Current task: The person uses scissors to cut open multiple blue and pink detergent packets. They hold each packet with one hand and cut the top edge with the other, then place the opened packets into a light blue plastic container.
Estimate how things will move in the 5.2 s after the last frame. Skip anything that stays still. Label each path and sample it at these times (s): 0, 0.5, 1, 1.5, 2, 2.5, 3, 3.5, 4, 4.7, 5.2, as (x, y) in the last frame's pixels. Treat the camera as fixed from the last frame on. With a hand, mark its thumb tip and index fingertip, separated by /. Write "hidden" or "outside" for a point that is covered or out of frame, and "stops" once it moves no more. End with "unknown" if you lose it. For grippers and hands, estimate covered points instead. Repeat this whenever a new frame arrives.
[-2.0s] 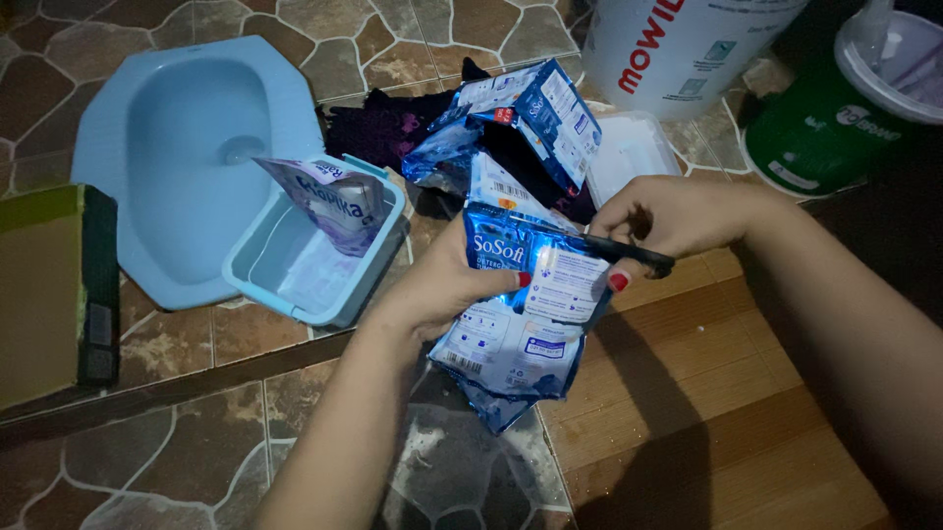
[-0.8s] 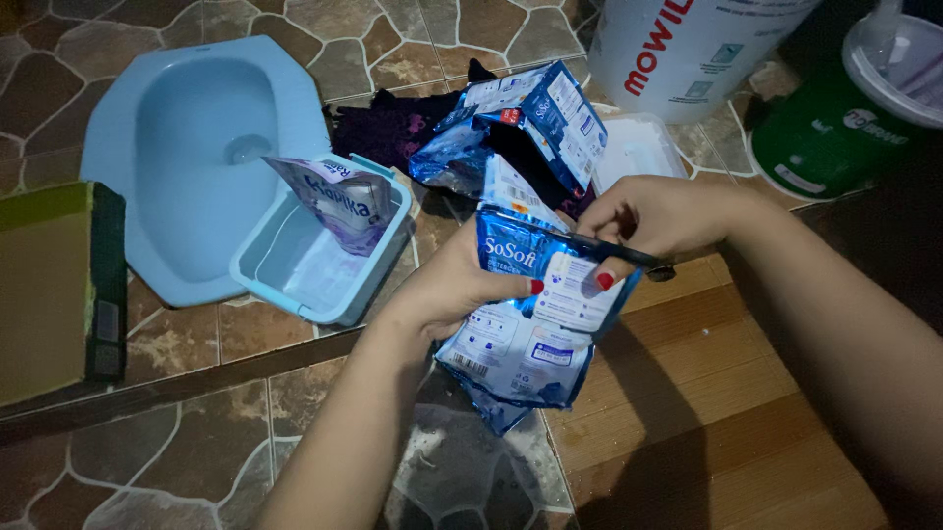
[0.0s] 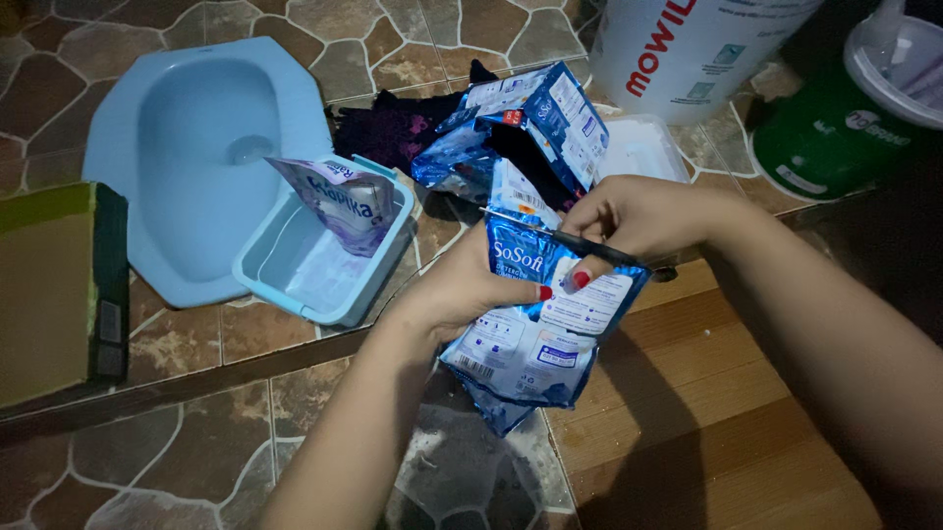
black-handled scissors: (566, 240) (555, 243) (548, 276) (568, 329) (591, 194) (650, 137) (695, 260) (670, 263) (661, 259) (653, 256) (643, 253)
strip of blue SoSoft detergent packets: (516, 125) (515, 130) (509, 137) (494, 164) (515, 133) (513, 122) (512, 125) (519, 131) stops
blue SoSoft detergent packet: (539, 315) (546, 337) (538, 388) stops
blue SoSoft detergent packet: (519, 197) (520, 204) (512, 233) (497, 281) (520, 266) (523, 240) (497, 282) (509, 294) (508, 293) (514, 293) (519, 294)
left hand: (542, 298)/(545, 240) (546, 326)/(549, 254) (421, 205)/(524, 233) (500, 292)/(512, 269) (490, 301)/(510, 241) (507, 214)/(481, 157) (477, 249)/(472, 168) (494, 267)/(491, 188) (490, 261)/(488, 181) (494, 264)/(493, 187) (503, 266)/(499, 185)
right hand: (578, 289)/(570, 275) (573, 290)/(575, 282) (563, 320)/(565, 303) (592, 362)/(582, 351) (557, 191)/(554, 193) (597, 175)/(603, 158) (709, 311)/(672, 273) (676, 317)/(643, 276) (681, 308)/(640, 280) (672, 306)/(639, 282) (666, 304)/(632, 279)

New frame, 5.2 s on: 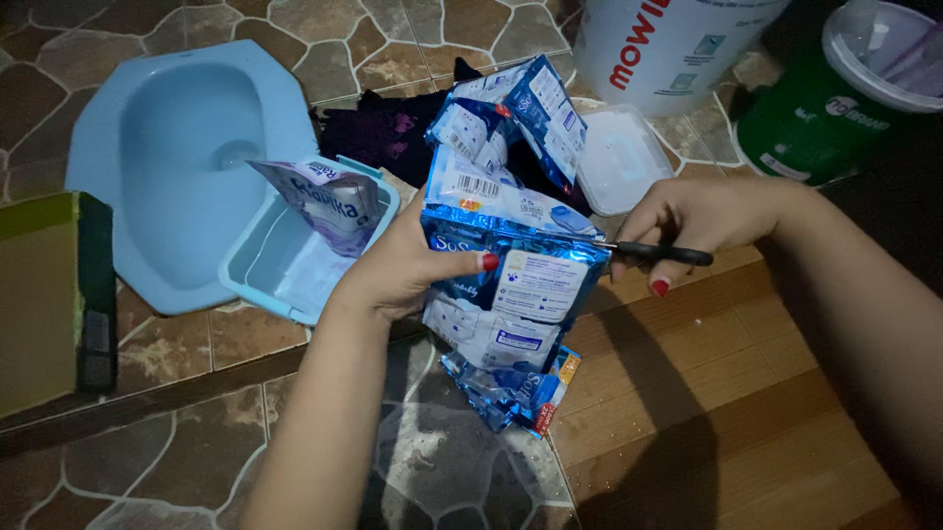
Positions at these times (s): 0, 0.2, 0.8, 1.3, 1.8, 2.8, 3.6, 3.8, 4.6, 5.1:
black-handled scissors: (631, 249) (629, 248) (627, 246) (622, 247) (606, 253) (588, 255) (575, 256) (572, 255) (571, 232) (588, 208)
strip of blue SoSoft detergent packets: (504, 128) (504, 128) (506, 125) (503, 126) (504, 127) (503, 129) (501, 135) (502, 135) (494, 164) (494, 164)
blue SoSoft detergent packet: (507, 294) (510, 296) (522, 300) (523, 302) (533, 314) (541, 323) (547, 332) (551, 334) (550, 359) (386, 421)
left hand: (490, 266)/(484, 185) (492, 268)/(486, 186) (507, 268)/(502, 194) (510, 270)/(500, 196) (524, 281)/(519, 204) (539, 290)/(535, 211) (543, 295)/(542, 225) (548, 300)/(547, 234) (557, 327)/(562, 261) (532, 363)/(543, 351)
right hand: (655, 299)/(621, 275) (655, 298)/(626, 274) (647, 301)/(641, 278) (645, 297)/(648, 281) (625, 305)/(619, 287) (611, 312)/(610, 295) (592, 315)/(608, 292) (584, 315)/(611, 287) (583, 277)/(566, 263) (561, 229)/(563, 227)

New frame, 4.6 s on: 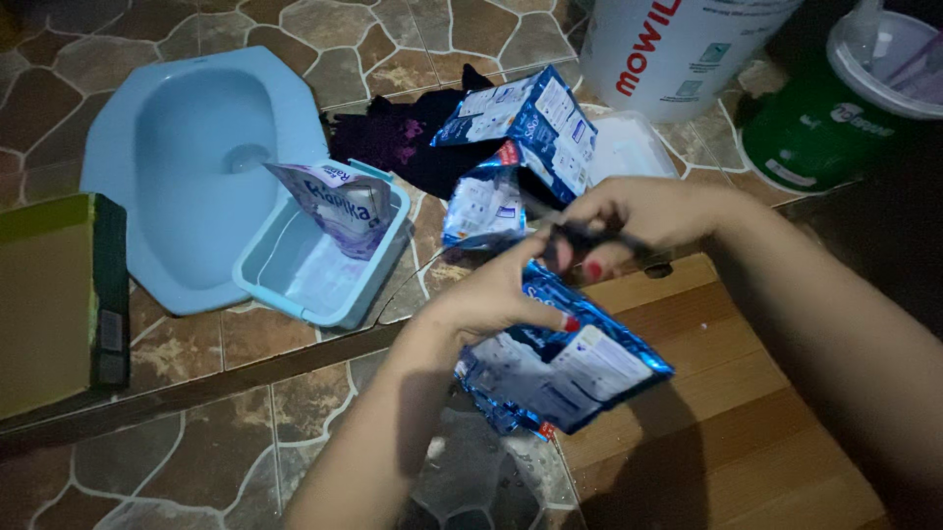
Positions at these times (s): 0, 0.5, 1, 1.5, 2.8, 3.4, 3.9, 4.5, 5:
black-handled scissors: (578, 236) (593, 212) (545, 266) (608, 223) (624, 164) (689, 124) (740, 193) (743, 249) (727, 256)
strip of blue SoSoft detergent packets: (513, 155) (513, 155) (502, 195) (500, 204) (601, 198) (614, 153) (586, 127) (610, 147) (624, 154)
blue SoSoft detergent packet: (563, 356) (441, 408) stops
blue SoSoft detergent packet: hidden hidden hidden hidden (534, 337) (559, 272) (536, 243) (540, 275) (544, 280)
left hand: (563, 329)/(568, 264) (537, 365)/(548, 353) (507, 381)/(518, 378) (425, 201)/(508, 210) (550, 265)/(547, 152) (540, 251)/(544, 206) (517, 199)/(499, 155) (529, 241)/(515, 163) (534, 248)/(521, 171)
right hand: (590, 280)/(573, 266) (566, 233)/(568, 231) (521, 278)/(522, 266) (571, 276)/(578, 242) (586, 212)/(589, 174) (634, 148)/(637, 134) (699, 233)/(696, 175) (758, 305)/(731, 275) (736, 310)/(721, 277)

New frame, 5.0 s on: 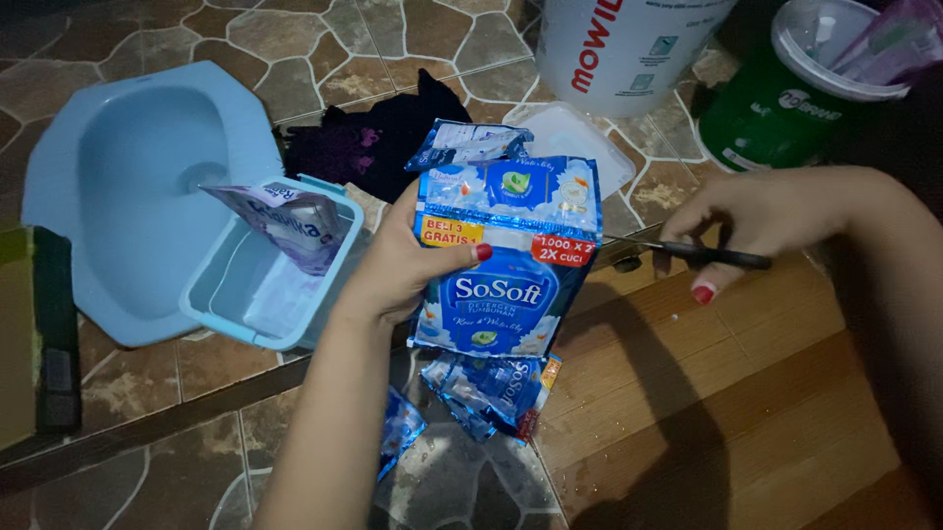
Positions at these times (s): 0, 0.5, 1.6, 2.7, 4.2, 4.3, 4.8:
black-handled scissors: (681, 250) (662, 246) (642, 244) (634, 240) (604, 242) (604, 242) (589, 247)
strip of blue SoSoft detergent packets: (501, 172) (501, 172) (512, 174) (518, 176) (532, 183) stops
blue SoSoft detergent packet: (498, 289) (497, 289) (509, 289) (517, 288) (520, 300) (520, 300) (510, 305)
left hand: (484, 257)/(468, 180) (479, 257)/(464, 174) (497, 258)/(478, 177) (504, 257)/(487, 177) (530, 267)/(514, 183) (530, 267)/(513, 183) (544, 276)/(531, 193)
right hand: (692, 304)/(679, 271) (667, 306)/(659, 274) (659, 302)/(631, 270) (642, 293)/(677, 269) (607, 299)/(632, 274) (607, 304)/(646, 276) (598, 307)/(626, 271)

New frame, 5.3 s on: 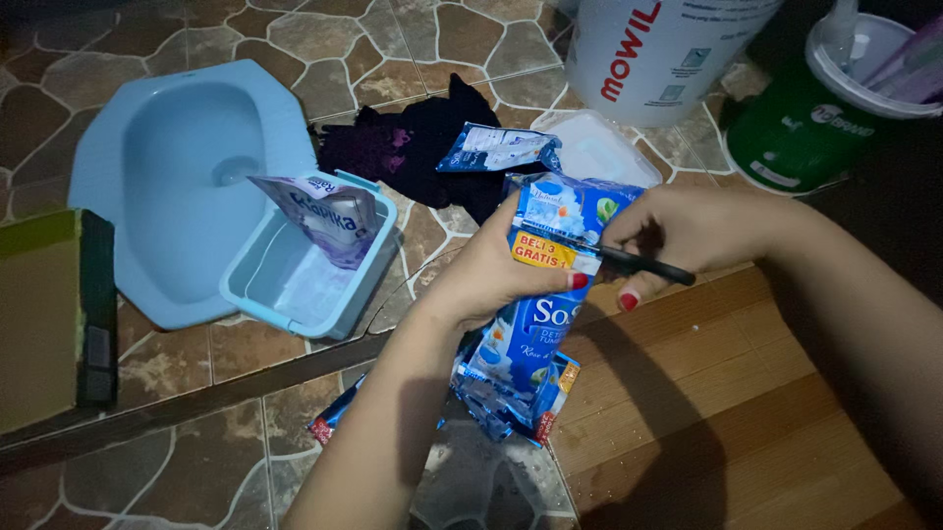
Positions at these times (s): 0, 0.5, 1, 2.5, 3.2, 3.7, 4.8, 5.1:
black-handled scissors: (611, 255) (597, 250) (596, 262) (648, 141) (675, 205) (704, 239) (686, 239) (687, 239)
strip of blue SoSoft detergent packets: (564, 196) (564, 199) (563, 203) (531, 224) (521, 232) (524, 241) (539, 256) (541, 256)
blue SoSoft detergent packet: (536, 309) (539, 315) (542, 337) (539, 467) stops
left hand: (573, 282)/(565, 199) (581, 290)/(576, 211) (522, 264)/(570, 211) (490, 184)/(489, 170) (501, 227)/(478, 157) (508, 230)/(485, 158) (522, 246)/(499, 164) (525, 246)/(502, 162)
right hand: (617, 314)/(632, 286) (595, 315)/(634, 289) (607, 316)/(608, 295) (587, 186)/(613, 162) (673, 256)/(664, 226) (709, 290)/(683, 247) (700, 289)/(692, 264) (702, 291)/(686, 266)

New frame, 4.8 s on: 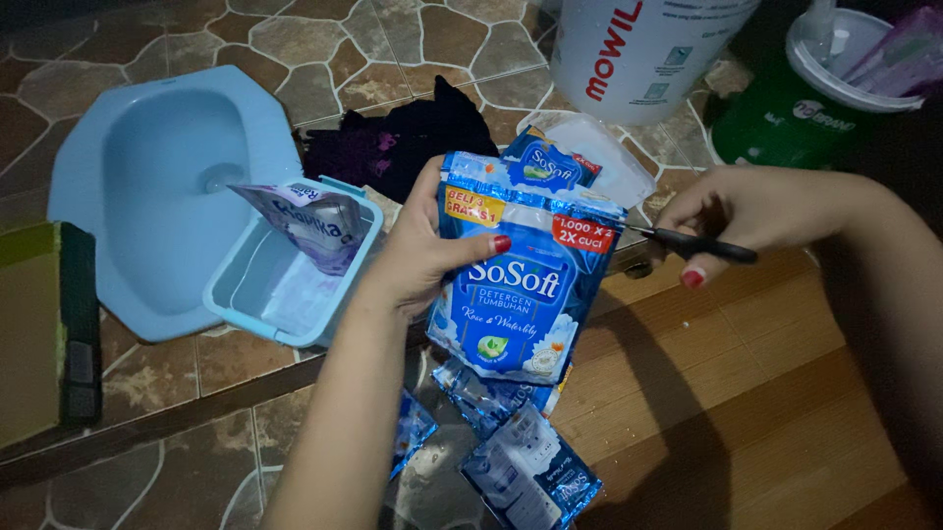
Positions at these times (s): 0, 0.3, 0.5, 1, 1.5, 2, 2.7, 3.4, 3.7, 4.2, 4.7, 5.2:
black-handled scissors: (669, 237) (669, 238) (656, 241) (648, 235) (639, 231) (642, 238) (659, 240) (636, 243) (630, 244) (616, 245) (614, 244) (607, 241)
strip of blue SoSoft detergent packets: (523, 258) (525, 258) (533, 262) (533, 257) (533, 257) (526, 258) (531, 258) (538, 262) (538, 263) (541, 263) stops
left hand: (505, 249)/(482, 167) (508, 248)/(484, 166) (517, 256)/(498, 168) (516, 252)/(496, 168) (521, 255)/(503, 170) (532, 266)/(512, 179) (542, 274)/(509, 170) (550, 281)/(534, 182) (550, 284)/(534, 183) (557, 289)/(543, 192) (560, 289)/(548, 197) (564, 292)/(552, 197)
right hand: (683, 286)/(675, 261) (685, 289)/(669, 264) (678, 293)/(663, 262) (656, 285)/(644, 262) (649, 283)/(681, 257) (645, 294)/(654, 265) (679, 290)/(685, 262) (643, 297)/(660, 278) (637, 298)/(651, 279) (622, 301)/(638, 279) (616, 301)/(625, 278) (609, 299)/(617, 269)

